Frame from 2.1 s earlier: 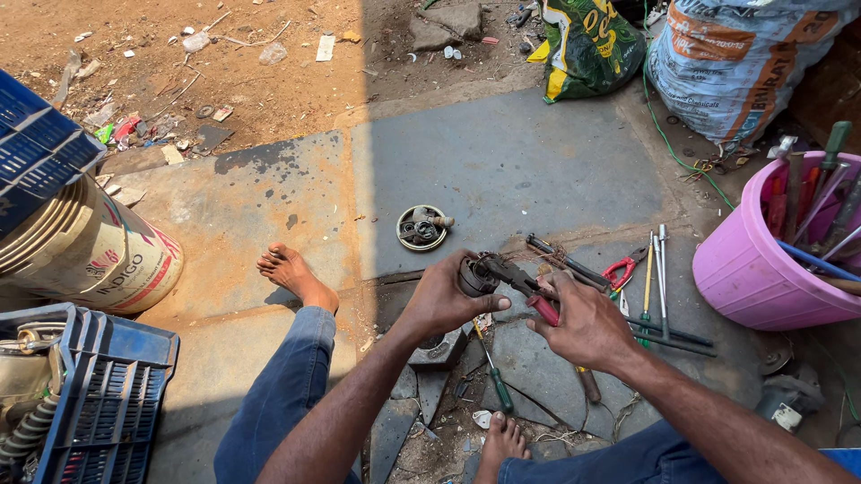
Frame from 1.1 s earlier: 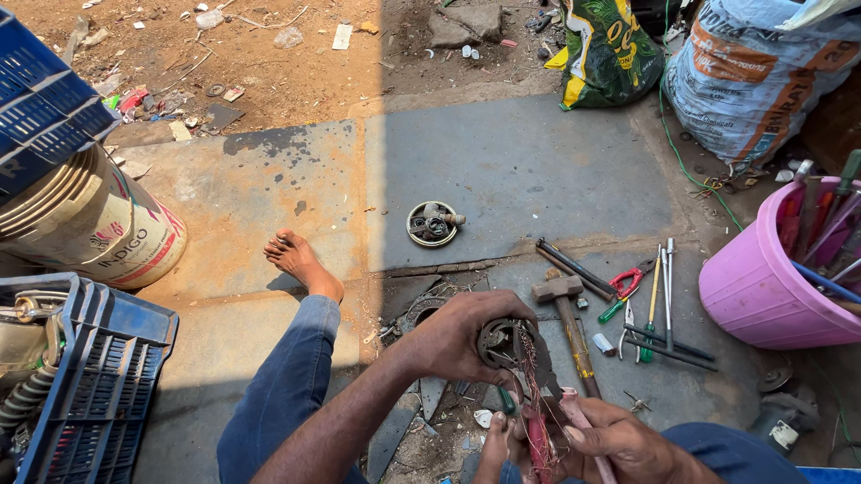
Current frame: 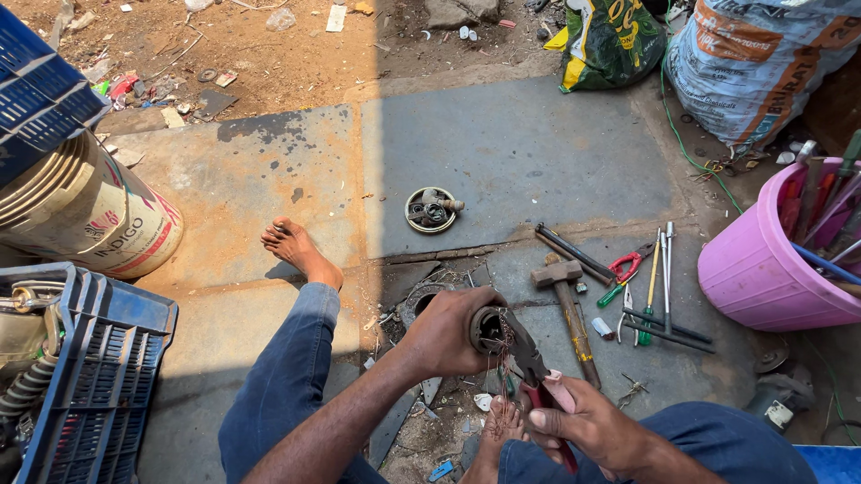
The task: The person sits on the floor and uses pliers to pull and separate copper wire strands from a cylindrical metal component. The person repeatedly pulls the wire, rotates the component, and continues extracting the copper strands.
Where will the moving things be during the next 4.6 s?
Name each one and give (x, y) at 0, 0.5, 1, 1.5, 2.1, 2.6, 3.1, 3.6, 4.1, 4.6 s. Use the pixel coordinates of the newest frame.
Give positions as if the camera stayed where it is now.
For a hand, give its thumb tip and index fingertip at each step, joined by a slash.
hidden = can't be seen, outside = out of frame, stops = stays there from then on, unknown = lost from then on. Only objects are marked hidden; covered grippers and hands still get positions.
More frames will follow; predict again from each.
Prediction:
red and pink handled pliers: (538, 382) (561, 363) (574, 352) (562, 345) (554, 356) (537, 369) (522, 359) (502, 360) (496, 373) (495, 370)
cylindrical metal component: (491, 329) (511, 305) (529, 289) (523, 292) (508, 303) (494, 312) (488, 295) (477, 311) (468, 325) (463, 313)
copper wire bundle: (500, 350) (534, 320) (547, 301) (536, 299) (516, 307) (496, 313) (492, 286) (485, 295) (478, 303) (471, 312)
thin pale metal ring: hidden (470, 316) (440, 314) hidden hidden hidden hidden hidden hidden hidden
left hand: (499, 354)/(501, 306) (454, 278)/(480, 301) (435, 285)/(438, 290) (454, 227)/(466, 235) (507, 350)/(529, 270) (522, 327)/(509, 296) (504, 296)/(491, 300) (492, 298)/(473, 314) (464, 308)/(474, 308) (447, 301)/(478, 305)
right hand: (533, 411)/(527, 408) (555, 394)/(539, 391) (565, 382)/(550, 377) (555, 379)/(549, 375) (550, 386)/(534, 384) (532, 401)/(520, 398) (512, 382)/(514, 388) (501, 378)/(507, 370) (489, 395)/(491, 392) (494, 398)/(479, 389)

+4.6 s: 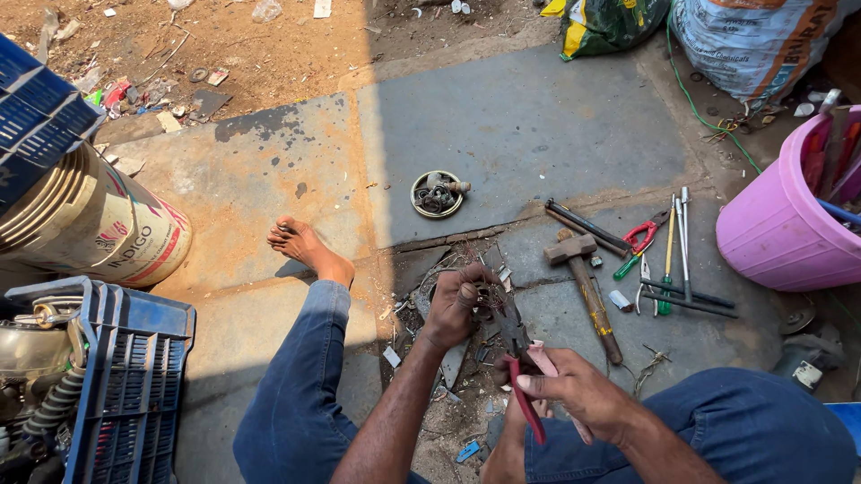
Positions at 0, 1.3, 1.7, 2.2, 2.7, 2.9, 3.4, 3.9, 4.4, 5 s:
red and pink handled pliers: (521, 354) (512, 379) (509, 367) (510, 352) (512, 350) (519, 342) (546, 376) (528, 366) (531, 351) (539, 354)
cylindrical metal component: (484, 300) (479, 323) (479, 317) (482, 309) (482, 306) (492, 301) (508, 308) (487, 300) (471, 292) (481, 275)
copper wire bundle: (492, 298) (487, 324) (481, 320) (483, 311) (485, 303) (492, 304) (515, 308) (490, 296) (481, 269) (482, 259)
left hand: (468, 290)/(498, 290) (452, 301)/(505, 310) (456, 295)/(497, 304) (461, 279)/(490, 293) (447, 274)/(496, 290) (463, 265)/(502, 283) (470, 264)/(523, 295) (449, 251)/(502, 282) (429, 246)/(477, 269) (461, 256)/(494, 264)
right hand: (522, 382)/(505, 373) (502, 409)/(497, 409) (491, 390)/(494, 392) (502, 369)/(507, 366) (504, 374)/(511, 372) (516, 359)/(522, 355) (543, 416)/(533, 410) (535, 397)/(508, 386) (526, 375)/(528, 378) (538, 373)/(534, 374)

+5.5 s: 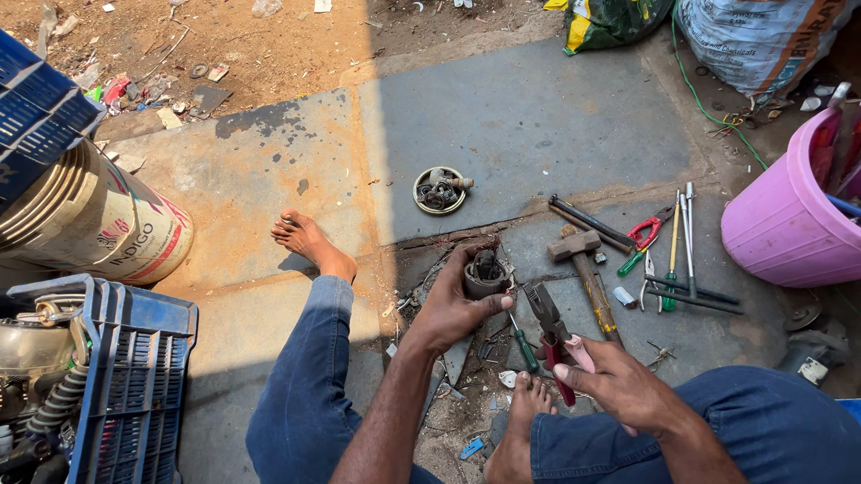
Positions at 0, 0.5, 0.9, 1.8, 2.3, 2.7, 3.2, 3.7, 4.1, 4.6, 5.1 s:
red and pink handled pliers: (558, 339) (566, 336) (565, 333) (570, 345) (563, 359) (560, 348) (561, 352) (566, 349) (565, 342) (561, 332) (555, 329)
cylindrical metal component: (484, 278) (493, 291) (500, 294) (498, 296) (496, 301) (494, 286) (494, 291) (494, 292) (494, 293) (496, 291) (508, 292)
copper wire bundle: (487, 255) (497, 263) (507, 267) (519, 273) (514, 277) (522, 271) (521, 277) (512, 266) stops
left hand: (512, 305)/(487, 250) (515, 326)/(509, 263) (520, 329)/(509, 265) (501, 319)/(506, 273) (500, 324)/(510, 285) (498, 304)/(501, 267) (496, 312)/(507, 272) (510, 320)/(502, 269) (523, 331)/(508, 269) (525, 325)/(506, 266) (536, 326)/(508, 256)
right hand: (555, 368)/(546, 359) (557, 365)/(551, 358) (557, 363)/(560, 346) (569, 376)/(562, 371) (566, 389)/(562, 392) (553, 371)/(552, 375) (555, 377)/(552, 382) (564, 381)/(554, 373) (559, 371)/(553, 353) (560, 359)/(559, 322) (557, 354)/(565, 308)

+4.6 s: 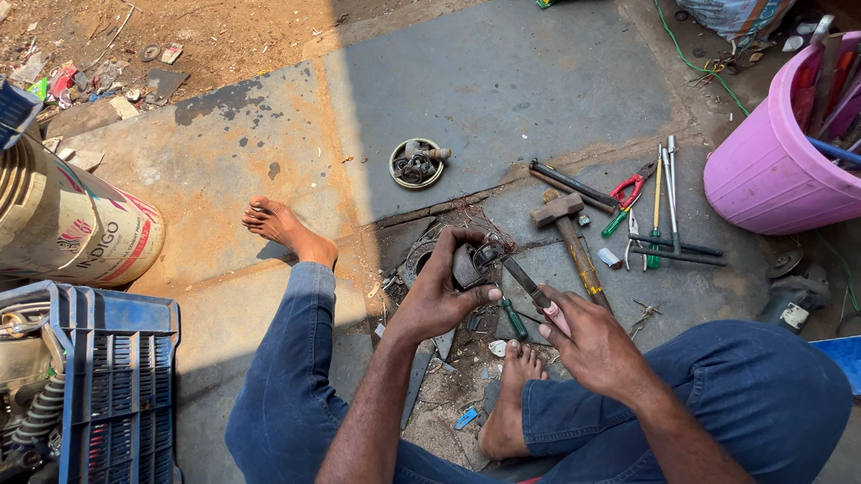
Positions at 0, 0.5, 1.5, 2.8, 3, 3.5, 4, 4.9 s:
red and pink handled pliers: (542, 301) (537, 298) (523, 319) (533, 368) (531, 378) (518, 377) (513, 352) (579, 285)
cylindrical metal component: (472, 265) (485, 265) (479, 272) (478, 302) (479, 312) (477, 315) (472, 305) (566, 198)
copper wire bundle: (484, 234) (488, 233) (486, 234) (510, 275) (508, 286) (485, 307) (474, 305) (536, 231)
left hand: (503, 297)/(481, 238) (515, 298)/(483, 228) (518, 299)/(492, 245) (511, 361)/(509, 281) (447, 322)/(506, 286) (443, 272)/(498, 297) (456, 269)/(490, 293) (404, 290)/(436, 306)
right hand: (542, 328)/(540, 291) (540, 323)/(545, 276) (524, 361)/(515, 303) (572, 412)/(500, 378) (557, 435)/(507, 403) (501, 400)/(498, 399) (500, 368)/(506, 350) (567, 320)/(561, 315)

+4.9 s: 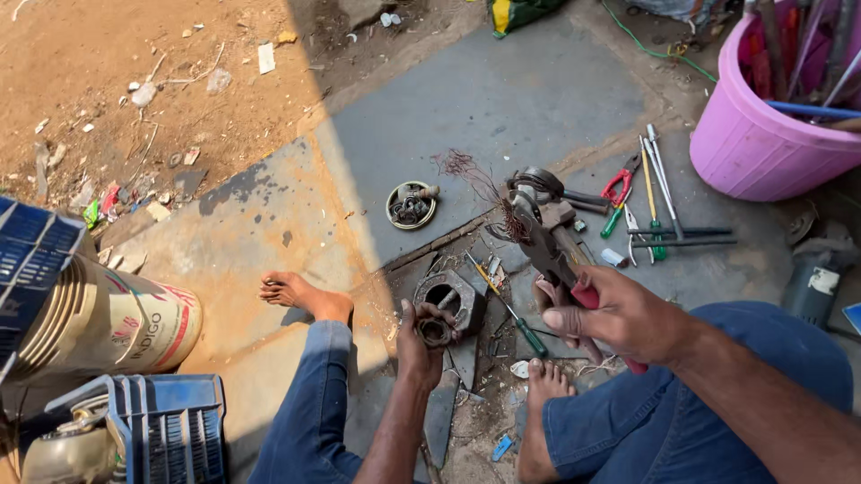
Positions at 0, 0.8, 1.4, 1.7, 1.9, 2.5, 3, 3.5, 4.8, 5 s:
red and pink handled pliers: (557, 274) (547, 281) (555, 285) (563, 291) (605, 270) (560, 281) (571, 289) (539, 305) (599, 233) (597, 236)
cylindrical metal component: (534, 190) (530, 227) (498, 245) (502, 248) (474, 273) (427, 195) stops
copper wire bundle: (513, 223) (504, 236) (529, 215) (537, 229) (584, 185) (529, 205) (539, 217) (489, 219) (553, 239) (550, 257)
dark metal ring piece: (432, 329) (402, 160) stops
left hand: (401, 288)/(433, 303) (435, 202)/(474, 210) (503, 287)/(503, 219) (496, 266)/(489, 241) (481, 291)/(466, 274) (468, 217)/(494, 192) (509, 244)/(525, 225) (497, 227)/(508, 216) (531, 250)/(536, 254) (526, 257)/(527, 270)
right hand: (545, 311)/(543, 306) (535, 314)/(533, 314) (560, 306)/(540, 318) (576, 308)/(556, 325) (606, 293)/(580, 305) (558, 303)/(543, 316) (591, 304)/(562, 326) (547, 334)/(505, 320) (558, 260)/(562, 247) (560, 261)/(561, 246)

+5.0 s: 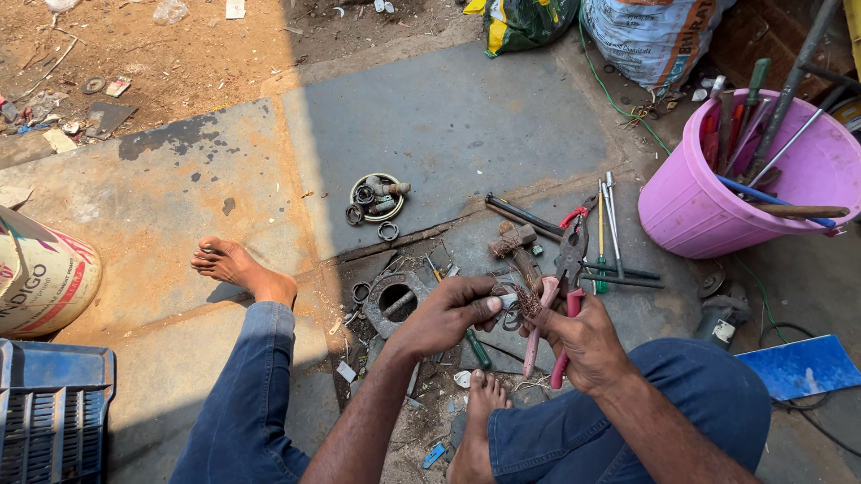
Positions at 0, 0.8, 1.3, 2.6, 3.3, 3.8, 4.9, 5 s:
red and pink handled pliers: (566, 285) (510, 257) (526, 270) (497, 276) (474, 180) (563, 221) (574, 224) (574, 224)
copper wire bundle: (523, 304) (476, 267) (484, 268) (391, 254) (379, 289) (402, 306) stops
left hand: (502, 303)/(501, 315) (452, 278)/(453, 275) (470, 274)/(469, 266) (390, 260)/(394, 258) (379, 302)/(376, 294) (393, 322)/(392, 318) (395, 225)/(372, 209) (396, 228)/(374, 212)
right hand: (533, 308)/(533, 294) (482, 278)/(490, 266) (485, 283)/(497, 273) (470, 290)/(490, 290) (453, 200)/(466, 198) (541, 246)/(553, 246) (552, 244)/(565, 245) (552, 243)/(565, 244)

